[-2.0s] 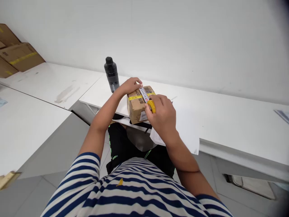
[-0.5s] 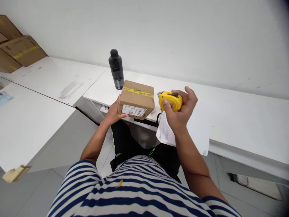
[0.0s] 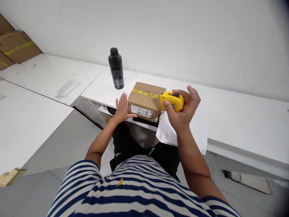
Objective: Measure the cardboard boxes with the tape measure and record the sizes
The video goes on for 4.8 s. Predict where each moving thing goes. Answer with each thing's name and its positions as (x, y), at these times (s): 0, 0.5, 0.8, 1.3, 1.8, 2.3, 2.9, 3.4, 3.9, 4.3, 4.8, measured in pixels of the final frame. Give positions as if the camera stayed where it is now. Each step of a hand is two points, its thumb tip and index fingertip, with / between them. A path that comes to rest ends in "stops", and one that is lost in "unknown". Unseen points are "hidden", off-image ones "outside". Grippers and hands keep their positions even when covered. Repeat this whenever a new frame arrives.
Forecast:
yellow tape measure: (172, 101) (158, 123) (170, 117) (177, 99) (183, 96) (176, 136) (173, 121) stops
red and black pen: hidden (179, 104) (179, 104) (179, 104) (179, 104) (179, 104) (174, 99) (190, 106) stops
left hand: (139, 115)/(128, 96) (155, 114)/(144, 119) (152, 109)/(140, 109) (135, 88)/(131, 94) (134, 84)/(127, 93) (171, 147)/(171, 133) (176, 124)/(168, 121) (173, 127)/(170, 121) stops
right hand: (164, 104)/(187, 88) (152, 126)/(164, 120) (164, 122)/(177, 110) (173, 102)/(179, 94) (176, 102)/(184, 90) (170, 142)/(193, 144) (179, 102)/(178, 100) (176, 102)/(177, 109) (175, 104)/(178, 111) stops

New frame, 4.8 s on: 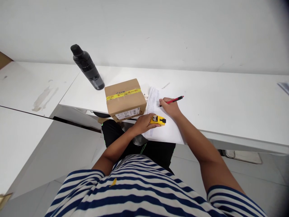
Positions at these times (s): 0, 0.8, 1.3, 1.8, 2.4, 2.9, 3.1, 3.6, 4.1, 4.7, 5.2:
yellow tape measure: (158, 120) (158, 120) (157, 123) (142, 131) (152, 107) (147, 84) (148, 85) (146, 108) (124, 124) (126, 121) (126, 122)
red and black pen: (172, 101) (173, 101) (162, 103) (160, 106) stops
left hand: (160, 126)/(156, 117) (160, 126)/(156, 117) (161, 128)/(157, 120) (142, 141)/(140, 120) (93, 120)/(89, 112) (108, 100)/(103, 101) (108, 99)/(104, 104) (89, 85)/(90, 91) (118, 79)/(115, 84) (120, 84)/(115, 89) (120, 84)/(114, 89)
right hand: (158, 100)/(163, 106) (159, 99)/(165, 106) (166, 100)/(163, 96) (141, 140)/(139, 125) (154, 114)/(152, 99) (148, 93)/(150, 76) (148, 93)/(150, 76) (142, 119)/(156, 100) (123, 127)/(116, 123) (123, 123)/(119, 118) (121, 125)/(118, 120)

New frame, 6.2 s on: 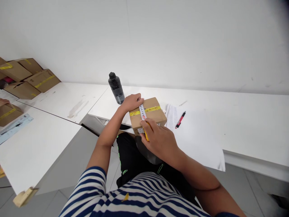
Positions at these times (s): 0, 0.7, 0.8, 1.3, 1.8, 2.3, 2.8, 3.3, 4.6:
small cardboard box with yellow tape: (147, 115) (147, 115) (147, 115) (147, 115) (147, 115) (140, 109) (138, 107) (136, 106) (136, 106)
yellow tape measure: (147, 133) (152, 126) (155, 129) (161, 136) (175, 132) (171, 128) (164, 115) (143, 122) (191, 112)
left hand: (143, 99)/(138, 102) (146, 93)/(139, 99) (149, 93)/(140, 100) (163, 95)/(147, 103) (173, 120)/(160, 120) (136, 123)/(129, 102) unknown
right hand: (144, 131)/(142, 122) (148, 129)/(149, 122) (148, 132)/(154, 123) (150, 139)/(166, 129) (162, 132)/(182, 127) (161, 130)/(178, 126) (159, 120)/(167, 108) (148, 124)/(139, 119) (182, 121)/(201, 109)

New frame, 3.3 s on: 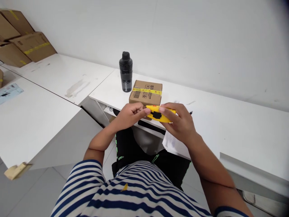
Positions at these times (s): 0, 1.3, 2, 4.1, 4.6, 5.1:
yellow tape measure: (159, 114) (214, 112) (177, 133) (175, 130) stops
red and black pen: (191, 113) (191, 113) (185, 116) (204, 117) stops
left hand: (150, 108)/(138, 115) (171, 130)/(168, 121) (177, 141)/(176, 128) (175, 138)/(174, 125) (176, 137)/(174, 125) (177, 136)/(174, 125)
right hand: (161, 117)/(158, 110) (200, 119)/(226, 110) (194, 115)/(186, 111) (186, 112)/(190, 119) (188, 111)/(192, 119) (188, 112)/(192, 120)

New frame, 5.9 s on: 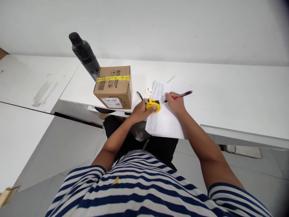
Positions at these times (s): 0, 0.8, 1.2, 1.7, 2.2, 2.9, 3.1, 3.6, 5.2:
yellow tape measure: (153, 105) (152, 107) (152, 107) (152, 107) (152, 108) (152, 107) (152, 107) (152, 108) (156, 82)
red and black pen: (179, 96) (178, 97) (179, 97) (173, 96) (173, 96) (173, 96) (168, 90) (167, 88) (165, 95)
left hand: (156, 107)/(150, 103) (155, 110)/(148, 102) (155, 111)/(149, 102) (155, 112)/(149, 103) (155, 113)/(149, 103) (155, 112)/(149, 103) (155, 113)/(149, 103) (155, 113)/(149, 104) (83, 76)/(82, 85)
right hand: (164, 93)/(167, 101) (166, 91)/(165, 96) (168, 90)/(165, 94) (170, 93)/(173, 87) (169, 92)/(172, 88) (170, 93)/(173, 87) (170, 92)/(177, 84) (171, 90)/(177, 84) (157, 93)/(165, 69)

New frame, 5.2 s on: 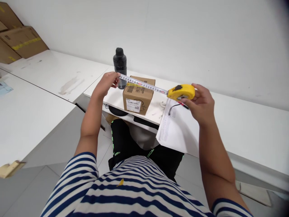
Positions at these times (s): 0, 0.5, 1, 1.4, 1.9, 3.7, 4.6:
yellow tape measure: (181, 93) (166, 87) (165, 86) (151, 90) (151, 109) (164, 82) (176, 88)
left hand: (121, 77)/(118, 83) (131, 84)/(125, 88) unknown
right hand: (178, 103)/(189, 85) (165, 92)/(171, 76) (164, 93)/(168, 80) (156, 92)/(154, 88) (142, 113)/(155, 97) (163, 83)/(166, 75) (171, 94)/(176, 78)

